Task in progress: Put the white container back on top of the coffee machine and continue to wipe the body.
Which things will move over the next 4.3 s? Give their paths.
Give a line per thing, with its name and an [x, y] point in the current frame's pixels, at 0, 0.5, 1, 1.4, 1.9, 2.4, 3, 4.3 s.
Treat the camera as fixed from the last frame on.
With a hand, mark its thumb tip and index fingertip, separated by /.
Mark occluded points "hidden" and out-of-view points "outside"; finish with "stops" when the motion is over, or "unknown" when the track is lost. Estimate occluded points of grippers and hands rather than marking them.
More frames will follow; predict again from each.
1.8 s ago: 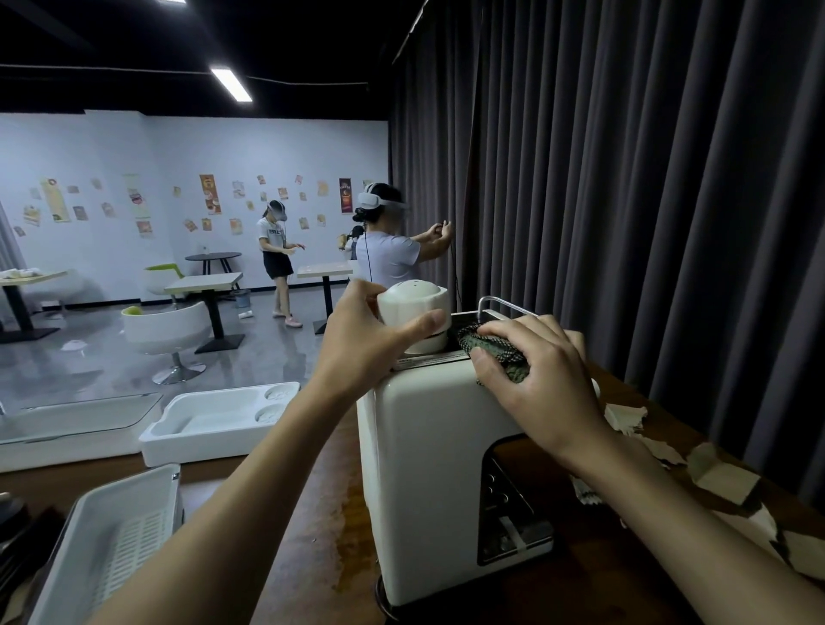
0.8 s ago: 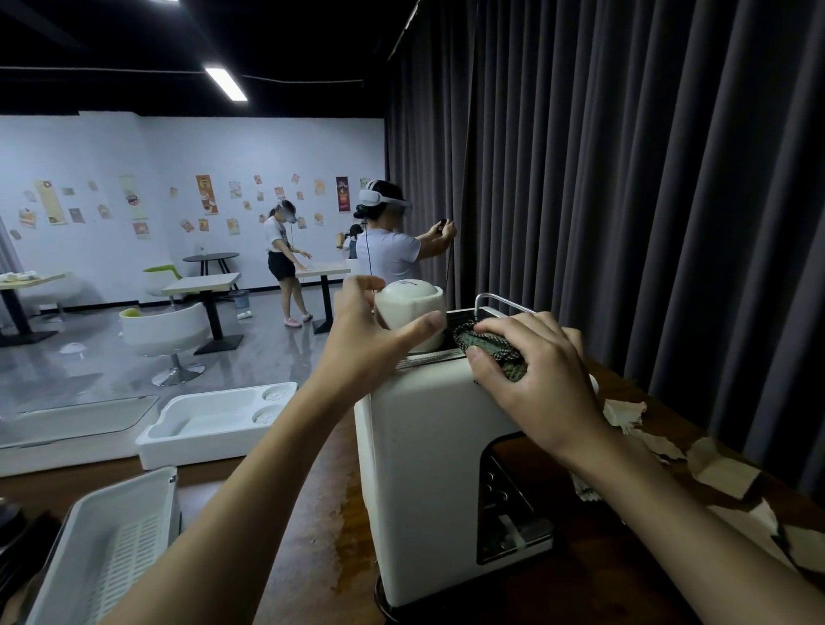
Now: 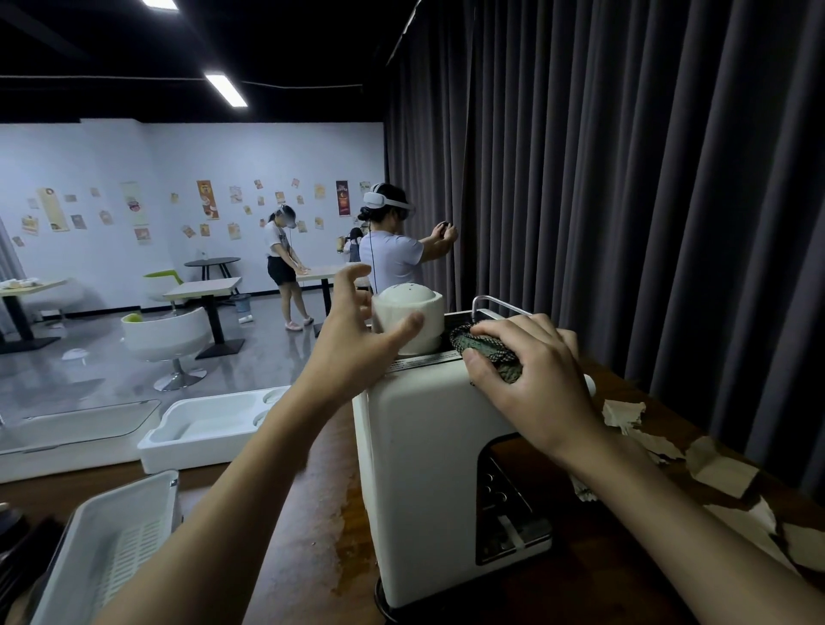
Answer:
dark green cloth: [489, 352] [489, 351] [490, 351] [490, 351] [491, 352] [490, 353] [491, 353] [506, 339]
left hand: [424, 315]/[377, 268] [427, 319]/[379, 268] [422, 318]/[384, 272] [410, 311]/[378, 265] [411, 316]/[387, 270] [414, 314]/[383, 269] [429, 315]/[376, 268] [458, 370]/[412, 282]
right hand: [469, 346]/[469, 332] [471, 346]/[471, 332] [470, 345]/[470, 331] [471, 346]/[471, 330] [472, 347]/[470, 332] [472, 347]/[470, 332] [471, 347]/[470, 332] [494, 335]/[464, 318]

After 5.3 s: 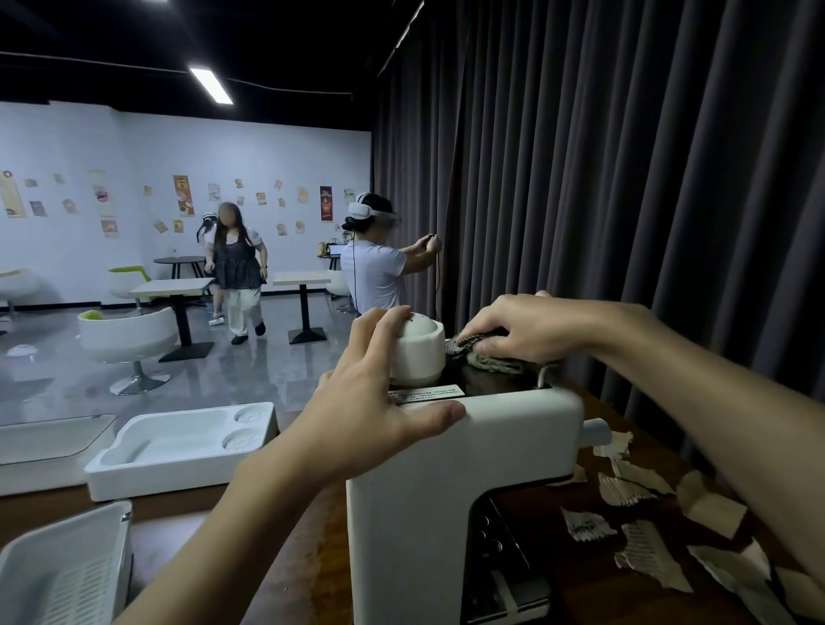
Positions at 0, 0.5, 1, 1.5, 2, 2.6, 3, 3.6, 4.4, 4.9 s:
white coffee machine: [449, 490] [449, 490] [449, 490] [449, 490] [449, 490] [449, 490] [442, 489] [446, 503] [460, 517] [470, 520]
dark green cloth: [490, 354] [478, 353] [472, 366] [461, 346] [486, 379] [459, 347] [477, 381] [476, 395] [486, 423] [515, 429]
left hand: [463, 414]/[417, 306] [463, 410]/[415, 305] [462, 412]/[415, 305] [460, 410]/[414, 307] [462, 409]/[413, 306] [463, 414]/[416, 307] [428, 465]/[371, 340] [423, 481]/[399, 362] [450, 485]/[408, 386] [494, 490]/[430, 402]
right hand: [469, 342]/[446, 337] [470, 357]/[445, 342] [473, 358]/[441, 349] [451, 340]/[425, 335] [491, 370]/[459, 368] [464, 346]/[443, 343] [497, 379]/[450, 352] [500, 407]/[470, 378] [510, 439]/[476, 403] [542, 437]/[507, 400]

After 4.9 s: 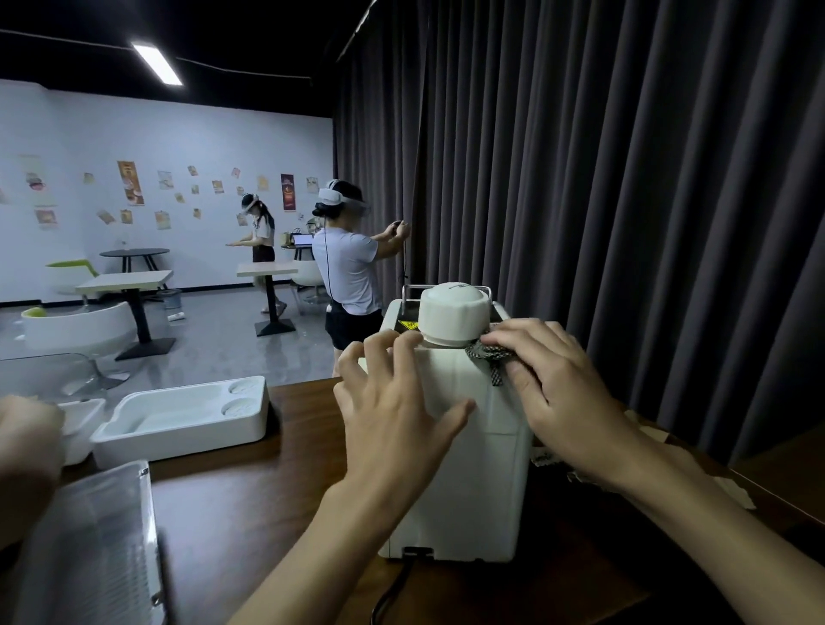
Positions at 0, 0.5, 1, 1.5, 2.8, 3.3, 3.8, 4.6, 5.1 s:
white coffee machine: [456, 436] [451, 434] [451, 434] [451, 434] [467, 430] [474, 429] [474, 428] [442, 419] [462, 416]
dark green cloth: [490, 356] [449, 331] [368, 295] [396, 326] [489, 343] [492, 345] [464, 353] [411, 376] [369, 360]
left hand: [476, 403]/[423, 342] [423, 320]/[433, 298] [368, 291]/[370, 258] [406, 324]/[416, 309] [484, 365]/[488, 345] [479, 368]/[483, 345] [445, 384]/[453, 344] [408, 386]/[413, 359] [357, 353]/[370, 330]
right hand: [509, 359]/[483, 335] [426, 342]/[452, 310] [460, 325]/[463, 287] [463, 358]/[465, 289] [513, 427]/[494, 314] [526, 422]/[500, 317] [527, 418]/[504, 319] [495, 353]/[489, 294] [512, 372]/[509, 320]

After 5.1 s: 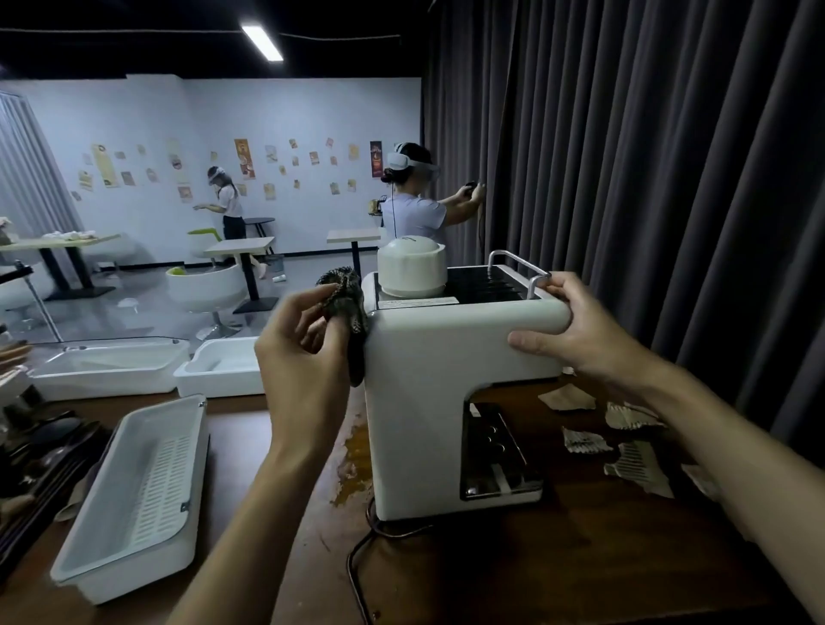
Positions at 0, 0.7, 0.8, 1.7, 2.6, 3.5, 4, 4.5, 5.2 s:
white coffee machine: [451, 387] [442, 391] [445, 394] [440, 399] [422, 407] stops
dark green cloth: [347, 320] [357, 331] [370, 341] [350, 317] [387, 315] [422, 345] [445, 367] [510, 368] [471, 356]
left hand: [339, 312]/[343, 289] [345, 335]/[355, 308] [358, 346]/[362, 320] [343, 303]/[348, 284] [352, 284]/[329, 258] [373, 300]/[403, 285] [371, 313]/[401, 287] [369, 319]/[394, 288] [398, 343]/[392, 299]
right hand: [512, 344]/[525, 287] [528, 342]/[529, 276] [544, 318]/[545, 261] [482, 359]/[519, 320] [392, 354]/[414, 242] [397, 363]/[399, 327] [436, 378]/[429, 360] [503, 372]/[511, 358] [467, 368]/[466, 349]

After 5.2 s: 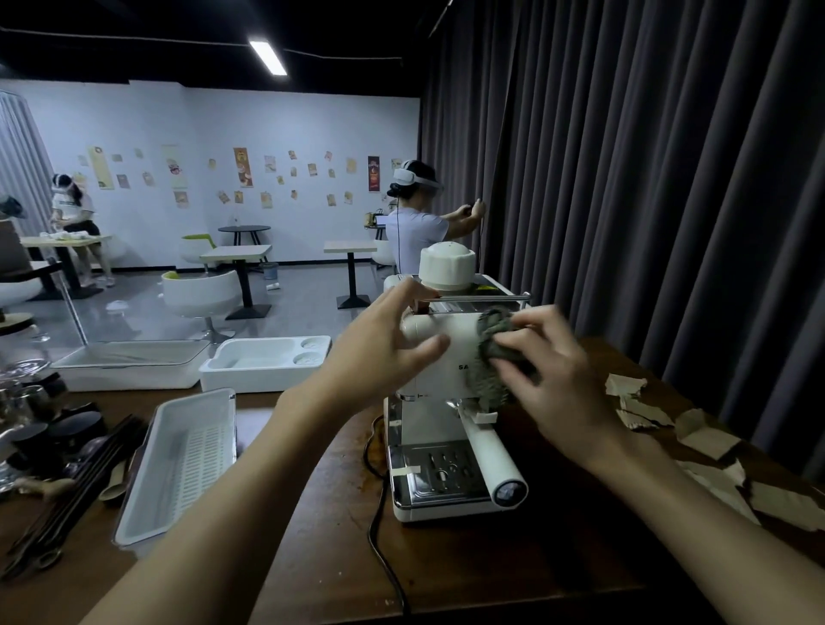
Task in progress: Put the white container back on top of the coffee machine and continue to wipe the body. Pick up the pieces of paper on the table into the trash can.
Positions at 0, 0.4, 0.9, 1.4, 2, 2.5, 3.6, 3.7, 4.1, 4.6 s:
dark green cloth: [494, 354] [505, 348] [417, 372] [512, 351] [591, 444] [557, 504] stops
left hand: [447, 335]/[439, 299] [431, 338]/[423, 295] [413, 298]/[438, 301] [441, 337]/[433, 298] [582, 391]/[595, 382] [591, 562]/[606, 557] outside outside outside outside
right hand: [500, 360]/[501, 343] [514, 351]/[513, 330] [422, 362]/[403, 333] [518, 354]/[510, 324] [595, 435]/[588, 409] [613, 522]/[603, 494] outside outside outside outside

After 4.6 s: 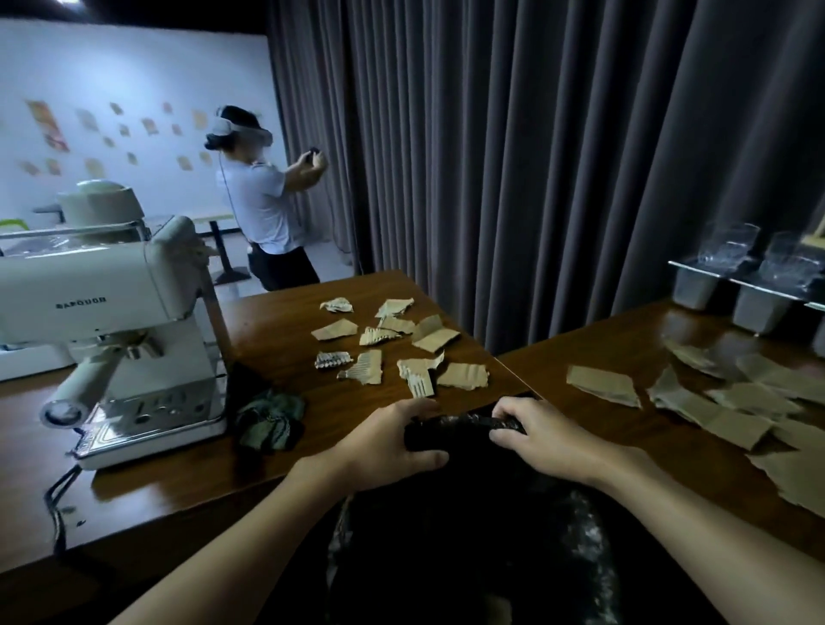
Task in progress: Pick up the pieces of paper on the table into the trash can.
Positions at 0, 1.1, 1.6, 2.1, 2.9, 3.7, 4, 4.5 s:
trash can with black liner: [473, 528] [478, 506] [484, 505] [484, 508] [481, 506] [483, 499] [476, 502] [444, 508]
rectangular ribbed cardboard scrap: [463, 376] [460, 382] [473, 352] hidden hidden hidden hidden hidden
jagged folded cardboard scrap: [419, 374] [419, 374] [419, 374] [419, 374] [419, 374] [447, 379] [459, 360] hidden
left hand: [445, 451]/[442, 405] [423, 422]/[427, 416] [422, 419]/[422, 422] [424, 421]/[424, 422] [422, 416]/[422, 424] [421, 414]/[422, 420] [421, 418]/[423, 410] [386, 428]/[392, 418]
right hand: [486, 431]/[488, 436] [467, 388]/[472, 385] [475, 355]/[470, 333] [448, 405]/[434, 401] [431, 368]/[422, 359] [439, 390]/[439, 354] [446, 368]/[454, 344] [410, 369]/[400, 362]

